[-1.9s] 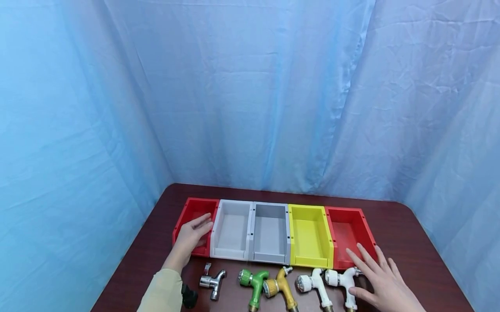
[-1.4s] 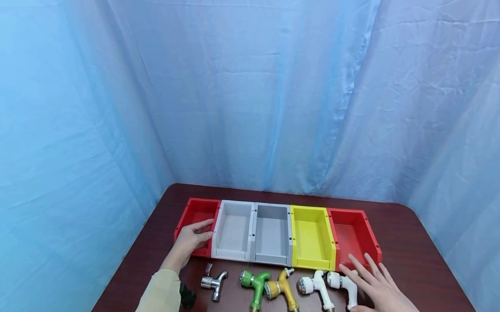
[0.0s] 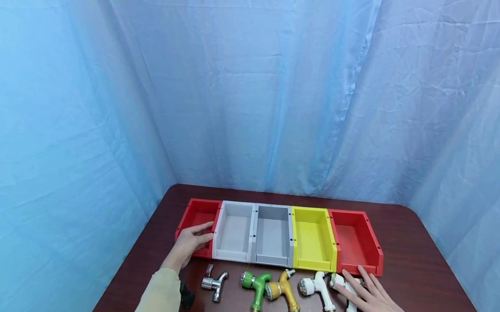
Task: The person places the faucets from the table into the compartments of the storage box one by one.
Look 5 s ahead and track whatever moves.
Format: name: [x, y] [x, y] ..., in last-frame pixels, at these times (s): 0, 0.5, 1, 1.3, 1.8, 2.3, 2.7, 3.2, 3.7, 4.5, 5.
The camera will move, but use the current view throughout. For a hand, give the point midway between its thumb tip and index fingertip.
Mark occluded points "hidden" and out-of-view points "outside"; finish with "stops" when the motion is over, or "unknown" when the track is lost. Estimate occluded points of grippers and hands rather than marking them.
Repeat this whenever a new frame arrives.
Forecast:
white plastic faucet: [348, 287] [348, 288] [348, 290] [348, 291] [348, 291] [348, 292] [348, 293] [348, 289] [351, 280] [356, 268] [358, 262]
right hand: [342, 303] [341, 309] [340, 309] [339, 306] [339, 304] [338, 303] [340, 307] [343, 306] [346, 299] [352, 284] [353, 279]

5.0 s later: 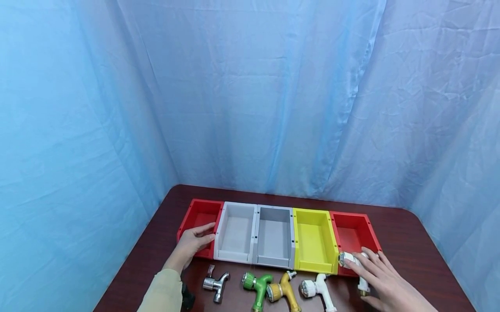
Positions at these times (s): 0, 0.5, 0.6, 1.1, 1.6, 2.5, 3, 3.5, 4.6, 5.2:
white plastic faucet: [359, 264] [361, 260] [362, 258] [362, 253] [363, 251] [362, 247] [361, 244] [360, 242] [359, 245] [358, 246]
right hand: [355, 281] [357, 274] [357, 273] [357, 266] [358, 262] [357, 258] [355, 254] stops

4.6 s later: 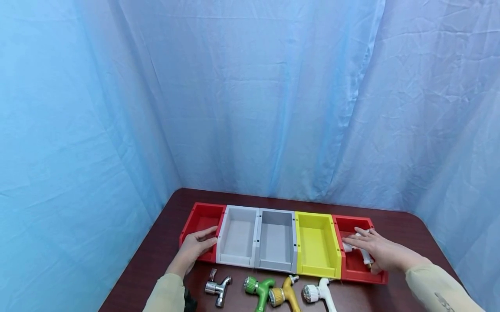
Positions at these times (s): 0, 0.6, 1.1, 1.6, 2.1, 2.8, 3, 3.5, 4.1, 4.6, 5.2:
right hand: [358, 255] [358, 256] [355, 253] [353, 251] [358, 251] [356, 256] [354, 260] [349, 267] [344, 277] [338, 286] [331, 295]

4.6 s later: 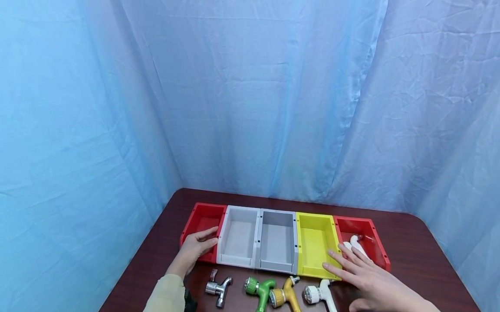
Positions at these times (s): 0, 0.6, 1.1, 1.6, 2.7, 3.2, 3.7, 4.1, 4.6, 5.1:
white plastic faucet: [324, 294] [324, 294] [324, 294] [324, 294] [323, 301] stops
right hand: [339, 287] [332, 296] [328, 302] [324, 307] outside outside outside outside outside outside

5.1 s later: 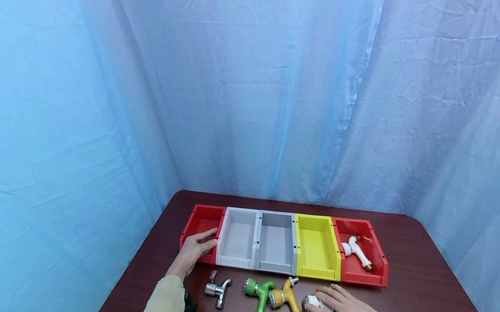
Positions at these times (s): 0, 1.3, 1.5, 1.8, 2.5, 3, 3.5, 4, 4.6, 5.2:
white plastic faucet: [323, 304] [325, 290] [326, 288] [327, 283] [328, 277] [326, 270] [324, 263] [323, 256] hidden hidden
right hand: outside [320, 307] [322, 305] [324, 302] [323, 295] [322, 287] [320, 278] [317, 271] unknown

